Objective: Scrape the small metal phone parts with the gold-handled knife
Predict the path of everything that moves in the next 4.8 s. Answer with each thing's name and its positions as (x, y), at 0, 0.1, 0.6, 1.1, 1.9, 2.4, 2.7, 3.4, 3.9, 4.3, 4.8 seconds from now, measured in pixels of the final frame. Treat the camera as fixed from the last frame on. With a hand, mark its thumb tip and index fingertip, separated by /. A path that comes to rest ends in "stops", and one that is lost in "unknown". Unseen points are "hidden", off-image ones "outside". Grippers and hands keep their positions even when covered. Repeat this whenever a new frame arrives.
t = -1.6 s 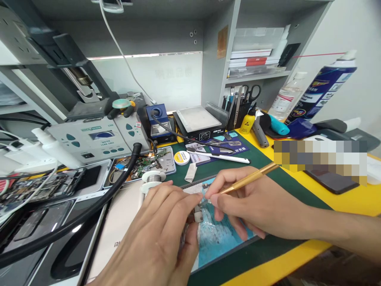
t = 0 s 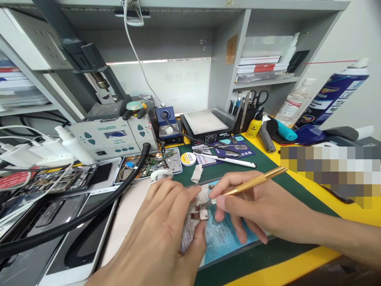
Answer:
gold-handled craft knife: (246, 186) (245, 185) (247, 181) (257, 190) (246, 197) (247, 192) (248, 185) (243, 189) stops
small metal phone part with flex connectors: (199, 214) (199, 214) (199, 214) (201, 223) (199, 210) stops
left hand: (200, 218)/(205, 194) (203, 218)/(205, 194) (202, 219)/(211, 196) (200, 224)/(204, 223) (194, 220)/(200, 228) (193, 219)/(197, 229) (190, 219)/(204, 220) (194, 223)/(209, 226) (196, 223)/(209, 226) (194, 224)/(205, 230) (197, 220)/(210, 230)
right hand: (213, 200)/(213, 202) (210, 197)/(214, 200) (214, 192)/(216, 196) (218, 200)/(219, 207) (217, 208)/(217, 218) (223, 211)/(227, 213) (219, 204)/(223, 203) (223, 211)/(227, 212) (223, 209)/(224, 212) (225, 210)/(227, 216) (222, 209)/(225, 213)

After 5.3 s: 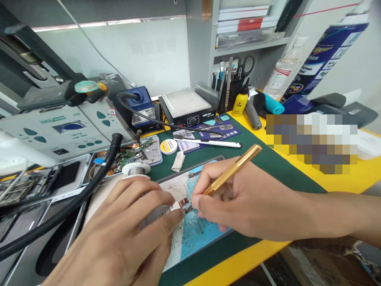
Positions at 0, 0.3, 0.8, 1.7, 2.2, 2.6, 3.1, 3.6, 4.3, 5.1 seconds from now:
gold-handled craft knife: (224, 177) (225, 177) (225, 177) (227, 178) (229, 182) (232, 184) (235, 187) (237, 189) (239, 191) (242, 192)
small metal phone part with flex connectors: (174, 206) (175, 206) (175, 206) (178, 215) stops
left hand: (169, 215)/(186, 224) (173, 217)/(189, 220) (173, 217)/(191, 219) (169, 220)/(186, 212) (172, 220)/(186, 205) (172, 223)/(188, 205) (172, 220)/(183, 214) (170, 222)/(179, 223) (173, 222)/(184, 214) (174, 226)/(183, 217)
right hand: (200, 207)/(203, 208) (199, 204)/(203, 206) (200, 203)/(203, 206) (198, 206)/(200, 211) (202, 214)/(198, 213) (203, 214)/(199, 213) (203, 215)/(200, 216) (205, 219)/(198, 219) (208, 218)/(200, 223) (209, 214)/(201, 219)

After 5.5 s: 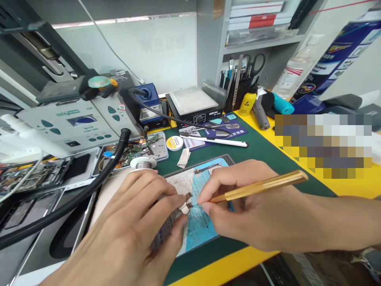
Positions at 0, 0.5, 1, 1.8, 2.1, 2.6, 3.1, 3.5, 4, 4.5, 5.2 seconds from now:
gold-handled craft knife: (249, 189) (250, 183) (251, 191) (254, 197) (257, 201) (261, 204) (262, 189) (261, 197) (261, 197) (264, 204) (271, 183)
small metal phone part with flex connectors: (183, 208) (184, 208) (180, 201) (181, 200) (181, 200) (180, 200) (185, 210) (185, 209) (185, 210) (181, 205) (174, 198)
left hand: (180, 215)/(187, 209) (179, 214)/(191, 208) (178, 217)/(191, 217) (176, 219)/(193, 218) (176, 216)/(193, 215) (176, 216)/(192, 215) (176, 214)/(188, 214) (176, 216)/(189, 213) (179, 216)/(191, 210) unknown
right hand: (215, 216)/(209, 217) (213, 206)/(209, 204) (215, 207)/(210, 212) (216, 209)/(210, 217) (214, 207)/(210, 217) (219, 212)/(215, 220) (218, 197)/(213, 199) (217, 199)/(211, 204) (216, 198)/(210, 205) (218, 199)/(212, 207) (220, 197)/(216, 201)

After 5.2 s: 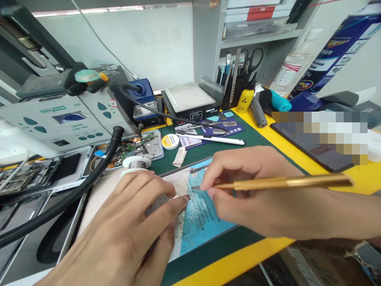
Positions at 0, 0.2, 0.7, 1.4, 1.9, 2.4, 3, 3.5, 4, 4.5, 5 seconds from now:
gold-handled craft knife: (269, 184) (250, 155) (226, 164) (225, 167) (224, 167) (224, 168) (224, 167) (225, 166) (226, 169) stops
small metal phone part with flex connectors: (168, 199) (173, 200) stops
left hand: (171, 216)/(191, 208) (169, 220)/(195, 210) (169, 220)/(198, 215) (169, 214)/(194, 215) (169, 214)/(194, 215) (170, 214)/(193, 215) (170, 215)/(193, 214) (169, 215)/(195, 216) (170, 217)/(193, 217) (172, 220)/(188, 223) (174, 222)/(194, 217)
right hand: (216, 198)/(211, 202) (213, 184)/(208, 185) (214, 202)/(204, 199) (209, 206)/(203, 203) (209, 202)/(202, 203) (209, 204)/(201, 203) (208, 201)/(200, 201) (206, 199)/(202, 196) (206, 206)/(206, 199) stops

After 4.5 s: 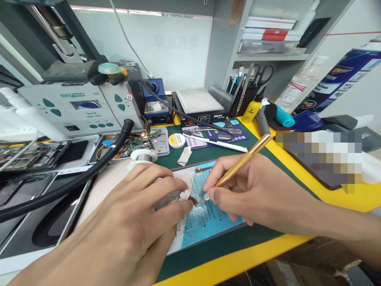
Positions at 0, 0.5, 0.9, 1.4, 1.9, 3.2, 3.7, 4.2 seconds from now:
gold-handled craft knife: (233, 170) (233, 170) (233, 169) (233, 168) (233, 167) (243, 181) (245, 182) (247, 186)
left hand: (177, 213)/(192, 218) (178, 215)/(198, 213) (174, 213)/(199, 215) (176, 213)/(196, 211) (176, 215)/(195, 213) unknown
right hand: (211, 201)/(211, 194) (212, 203)/(211, 195) (212, 202)/(211, 194) (211, 198)/(211, 193) (210, 193)/(211, 192) (207, 201)/(214, 202) (211, 200)/(217, 205) (212, 198)/(220, 208)

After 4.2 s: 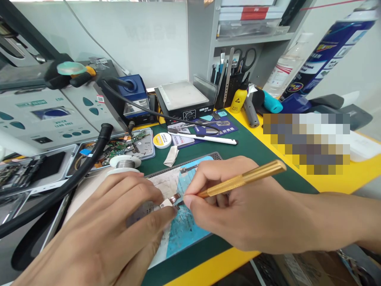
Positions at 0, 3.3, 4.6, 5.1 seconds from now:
gold-handled craft knife: (231, 184) (247, 200) (238, 187) (240, 192)
right hand: (195, 200)/(203, 212) (203, 215)/(196, 222) (200, 215)/(199, 211) (199, 203)/(201, 213)

